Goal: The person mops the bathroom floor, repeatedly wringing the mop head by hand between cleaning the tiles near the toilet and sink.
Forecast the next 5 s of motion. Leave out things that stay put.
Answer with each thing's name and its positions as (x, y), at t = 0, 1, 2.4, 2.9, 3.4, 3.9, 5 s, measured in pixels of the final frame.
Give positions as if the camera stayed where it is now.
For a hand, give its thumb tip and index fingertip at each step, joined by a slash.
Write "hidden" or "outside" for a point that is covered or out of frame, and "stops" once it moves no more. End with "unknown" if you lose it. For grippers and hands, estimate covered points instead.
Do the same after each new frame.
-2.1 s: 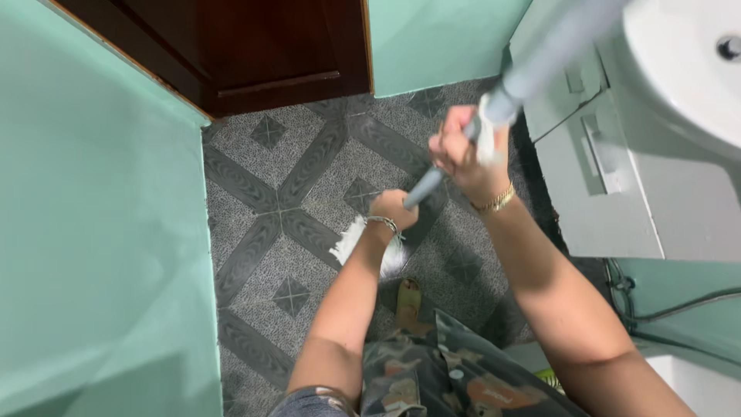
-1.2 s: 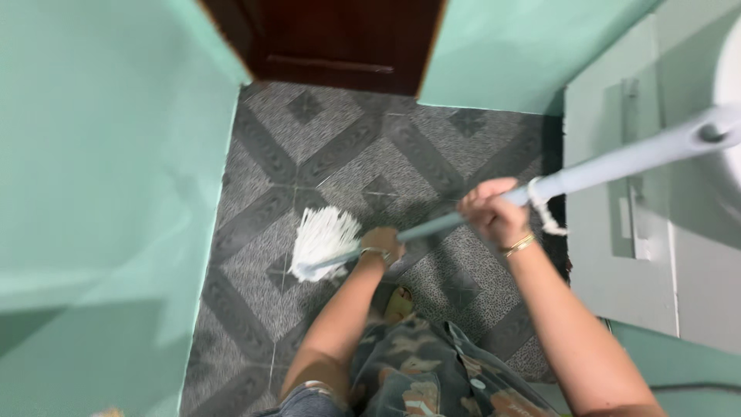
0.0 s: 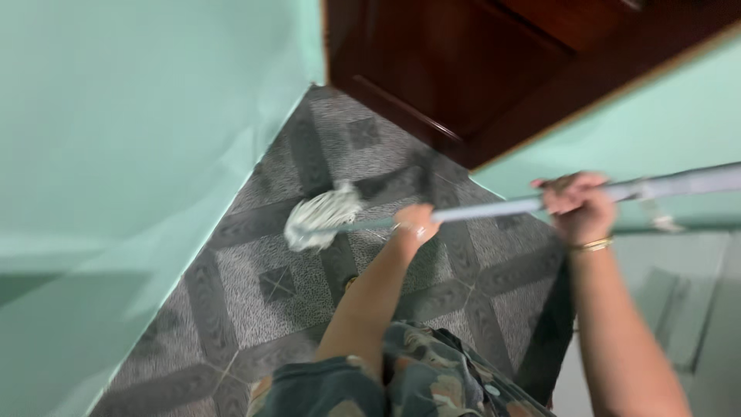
white string mop with gray-blue handle: (457, 214) (378, 89) (212, 359) outside outside outside outside
left hand: (441, 221)/(429, 216) (367, 95)/(359, 101) (223, 348)/(211, 347) outside outside outside outside
right hand: (576, 188)/(577, 210) (421, 70)/(428, 68) (222, 371)/(234, 358) outside outside unknown

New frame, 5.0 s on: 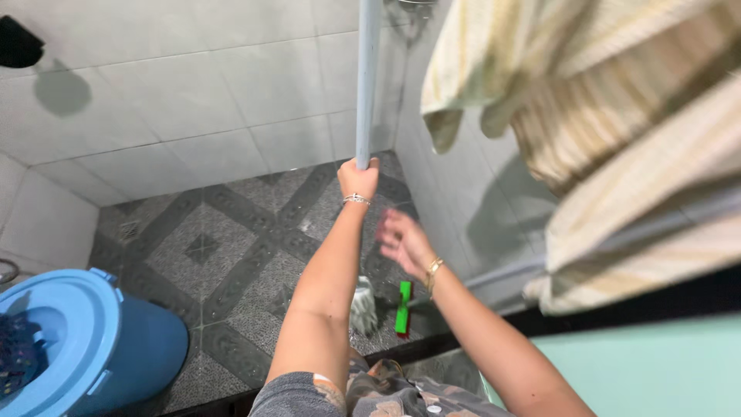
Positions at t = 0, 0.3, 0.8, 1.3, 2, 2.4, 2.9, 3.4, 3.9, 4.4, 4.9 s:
white string mop with gray-blue handle: (362, 156) (345, 158) (286, 128) (189, 124) (161, 150) (166, 189) (249, 225) (244, 220) (162, 157) (131, 192) (154, 175)
left hand: (375, 159)/(370, 169) (355, 136)/(350, 147) (271, 76)/(272, 85) (109, 53)/(120, 70) (155, 87)/(165, 100) (155, 112)/(169, 120) (211, 163)/(226, 160) (215, 192)/(220, 190) (235, 201)/(244, 184) (250, 178)/(250, 199) (186, 179)/(182, 185)
right hand: (390, 223)/(385, 213) (376, 203)/(364, 212) (334, 162)/(322, 165) (309, 122)/(300, 128) (266, 131)/(265, 129) (235, 141)/(237, 140) (201, 145)/(210, 145) (142, 150)/(158, 148) (73, 127)/(98, 125) (150, 169)/(157, 166) (194, 168)/(200, 161)

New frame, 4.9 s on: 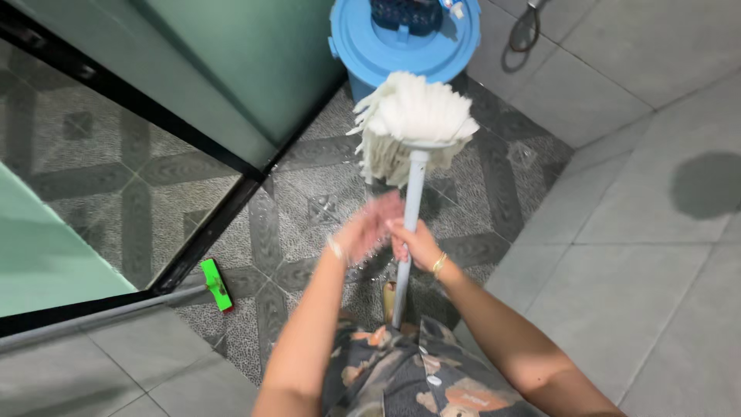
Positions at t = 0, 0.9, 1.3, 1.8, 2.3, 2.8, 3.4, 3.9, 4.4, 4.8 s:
white string mop with gray-blue handle: (416, 180) (430, 247) (452, 207) (463, 179) (455, 188) (464, 210) (437, 213) (468, 211) (441, 224) (447, 222)
left hand: (373, 202)/(394, 199) (403, 241)/(419, 256) (394, 206)/(422, 225) (471, 195)/(474, 183) (510, 200)/(507, 191) (505, 196)/(520, 174) (490, 226)/(515, 221) (489, 231)/(494, 230) (471, 245)/(492, 247) (476, 247)/(503, 238)
right hand: (389, 224)/(397, 238) (476, 194)/(442, 197) (516, 194)/(497, 157) (482, 164)/(506, 137) (559, 220)/(528, 197) (475, 230)/(485, 212) (495, 232)/(483, 248) (515, 224)/(517, 216) (564, 223)/(523, 218) (481, 287)/(472, 251)

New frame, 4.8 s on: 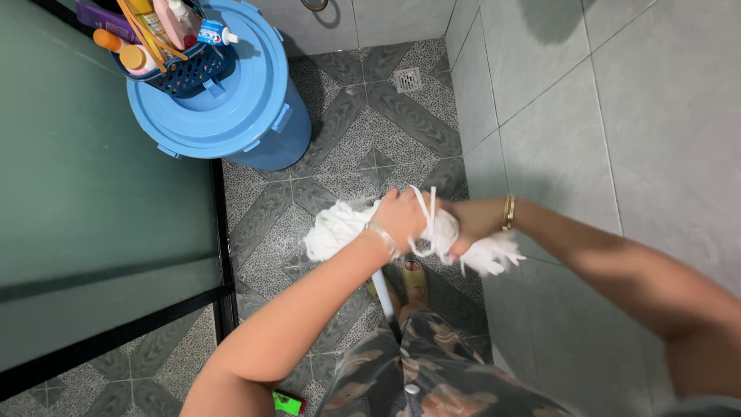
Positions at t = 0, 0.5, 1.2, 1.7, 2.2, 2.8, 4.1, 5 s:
white string mop with gray-blue handle: (382, 232) (397, 236) (388, 234) (389, 218) (403, 215) (385, 224) (372, 220) (386, 233)
left hand: (422, 232)/(435, 206) (435, 251)/(437, 241) (427, 250)/(439, 187) (415, 219)/(399, 196) (454, 206)/(439, 187) (440, 234)/(446, 206) (434, 208)/(424, 184) (441, 237)/(435, 216)
right hand: (453, 262)/(424, 231) (466, 245)/(423, 176) (451, 259)/(441, 246) (434, 176)/(433, 170) (442, 191)/(444, 173) (483, 172)/(460, 178) (435, 184)/(438, 178) (450, 239)/(450, 233)

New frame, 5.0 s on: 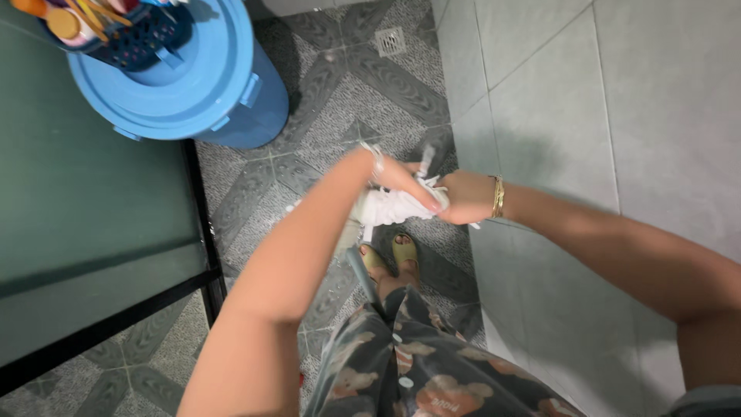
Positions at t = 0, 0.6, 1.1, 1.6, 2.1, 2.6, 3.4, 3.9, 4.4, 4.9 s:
white string mop with gray-blue handle: (373, 211) (354, 203) (357, 196) (354, 197) (352, 195) (368, 206) (326, 191) (321, 171) (343, 178) (371, 187)
left hand: (431, 214)/(425, 189) (424, 190)/(416, 178) (430, 190)/(422, 174) (434, 186)/(423, 170) (433, 181)/(418, 172) (276, 172)/(285, 216) (250, 169)/(269, 152) (345, 178)/(330, 154) (402, 205)/(397, 175) (359, 178)/(348, 159)
right hand: (441, 214)/(441, 207) (427, 177)/(430, 165) (435, 190)/(436, 152) (461, 122)/(446, 126) (459, 121)/(456, 142) (472, 129)/(472, 140) (463, 152)/(453, 163) (357, 141)/(343, 151) (384, 150)/(376, 129) (414, 137)/(412, 113)

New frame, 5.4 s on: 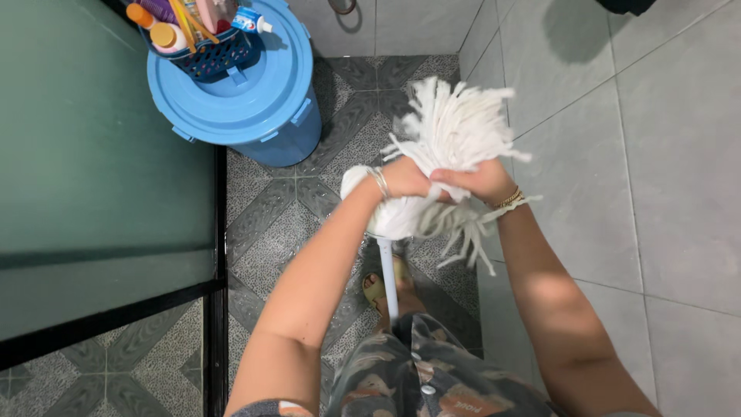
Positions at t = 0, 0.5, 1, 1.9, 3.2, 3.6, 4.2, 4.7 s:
white string mop with gray-blue handle: (411, 203) (408, 202) (394, 218) (390, 230) (371, 221) (357, 216) (360, 222) (364, 221)
left hand: (445, 201)/(454, 178) (467, 204)/(480, 190) (456, 236)/(473, 231) (484, 213)/(513, 161) (381, 223)/(392, 233) (372, 227)/(383, 228) (375, 233)/(378, 252) (381, 235)/(391, 231)
right hand: (435, 176)/(443, 129) (474, 187)/(459, 183) (430, 236)/(425, 250) (427, 240)/(402, 224) (408, 234)/(391, 203) (473, 196)/(465, 159) (389, 239)/(376, 204) (406, 210)/(399, 217)

